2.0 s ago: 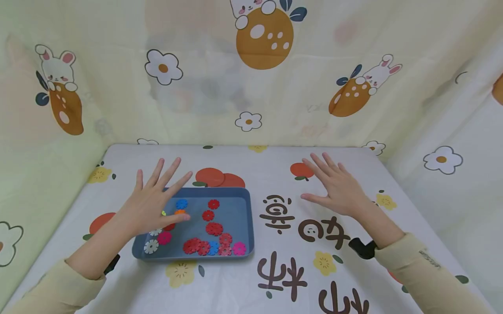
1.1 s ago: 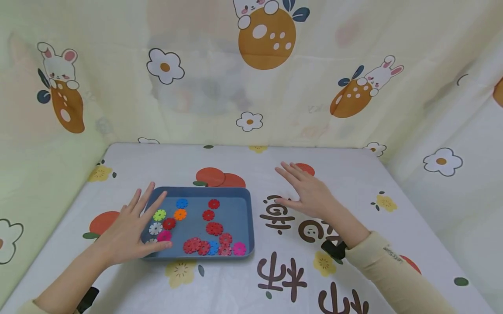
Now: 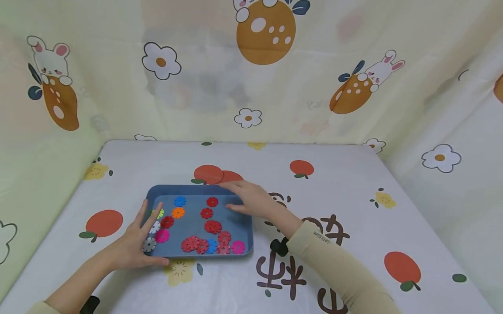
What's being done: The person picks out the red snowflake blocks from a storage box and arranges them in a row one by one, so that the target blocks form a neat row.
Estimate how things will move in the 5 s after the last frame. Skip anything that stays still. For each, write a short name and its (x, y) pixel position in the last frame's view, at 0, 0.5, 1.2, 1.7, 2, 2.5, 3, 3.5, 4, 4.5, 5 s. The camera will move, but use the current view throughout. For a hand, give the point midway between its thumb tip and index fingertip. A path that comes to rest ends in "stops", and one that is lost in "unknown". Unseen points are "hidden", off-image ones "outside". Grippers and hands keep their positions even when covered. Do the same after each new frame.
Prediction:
red snowflake block: (212, 201) (212, 201) (212, 199) (213, 200) (213, 201) (219, 197) (236, 191) (256, 190) (263, 199) (262, 203) (261, 202)
right hand: (233, 195) (224, 200) (221, 200) (223, 201) (225, 202) (228, 197) (245, 192) (264, 191) (273, 199) stops

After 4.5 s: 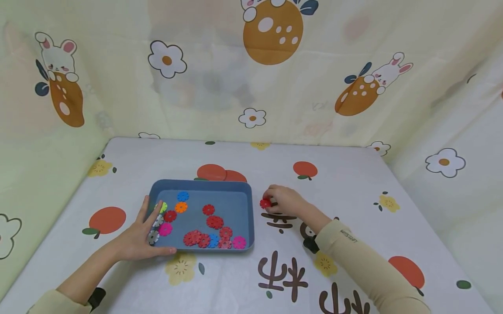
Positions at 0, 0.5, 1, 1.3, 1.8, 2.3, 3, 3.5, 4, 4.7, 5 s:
red snowflake block: (218, 222) (218, 222) (218, 222) (218, 222) (218, 222) (218, 222) (218, 221) (224, 211) (241, 200) (265, 194) (274, 196)
right hand: (274, 203) (274, 202) (275, 195) (266, 198) (241, 207) (226, 218) (226, 221) (232, 212) (248, 201) (272, 196) (280, 197)

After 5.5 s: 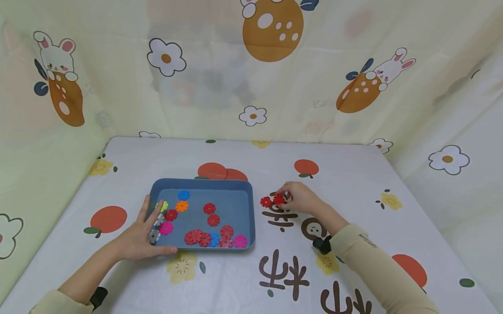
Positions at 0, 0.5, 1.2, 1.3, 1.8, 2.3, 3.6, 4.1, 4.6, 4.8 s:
right hand: (285, 200) (285, 201) (282, 197) (281, 196) (264, 199) (242, 208) (222, 220) stops

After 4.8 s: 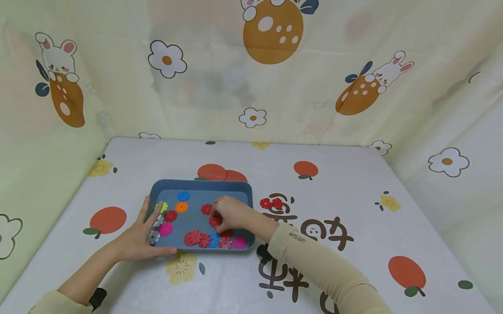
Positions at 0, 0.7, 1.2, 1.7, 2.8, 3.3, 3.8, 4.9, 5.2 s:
red snowflake block: (215, 221) (224, 214) (243, 205) (268, 198) (288, 202) (289, 203) (289, 203) hidden hidden
right hand: (224, 222) (232, 215) (251, 206) (275, 199) (294, 203) (295, 204) (294, 203) (269, 198) (255, 204)

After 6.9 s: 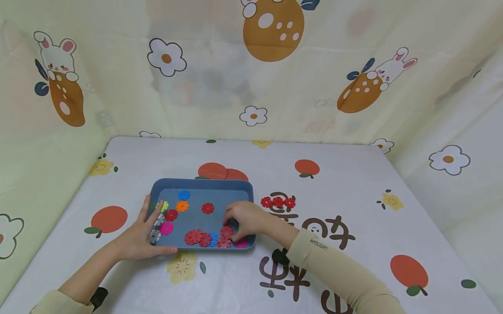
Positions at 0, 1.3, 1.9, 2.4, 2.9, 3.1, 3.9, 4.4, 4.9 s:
red snowflake block: (226, 232) (239, 215) (265, 202) (288, 198) (299, 199) (300, 200) stops
right hand: (236, 231) (248, 215) (273, 203) (295, 198) (305, 199) (306, 201) (308, 204) (308, 203) (303, 201)

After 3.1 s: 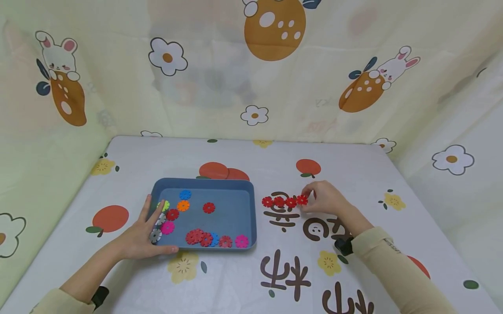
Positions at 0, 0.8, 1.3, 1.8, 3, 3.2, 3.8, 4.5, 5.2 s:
right hand: (308, 201) (310, 204) (309, 203) (305, 201) (263, 208) (255, 212) (236, 230) (234, 237) (235, 237)

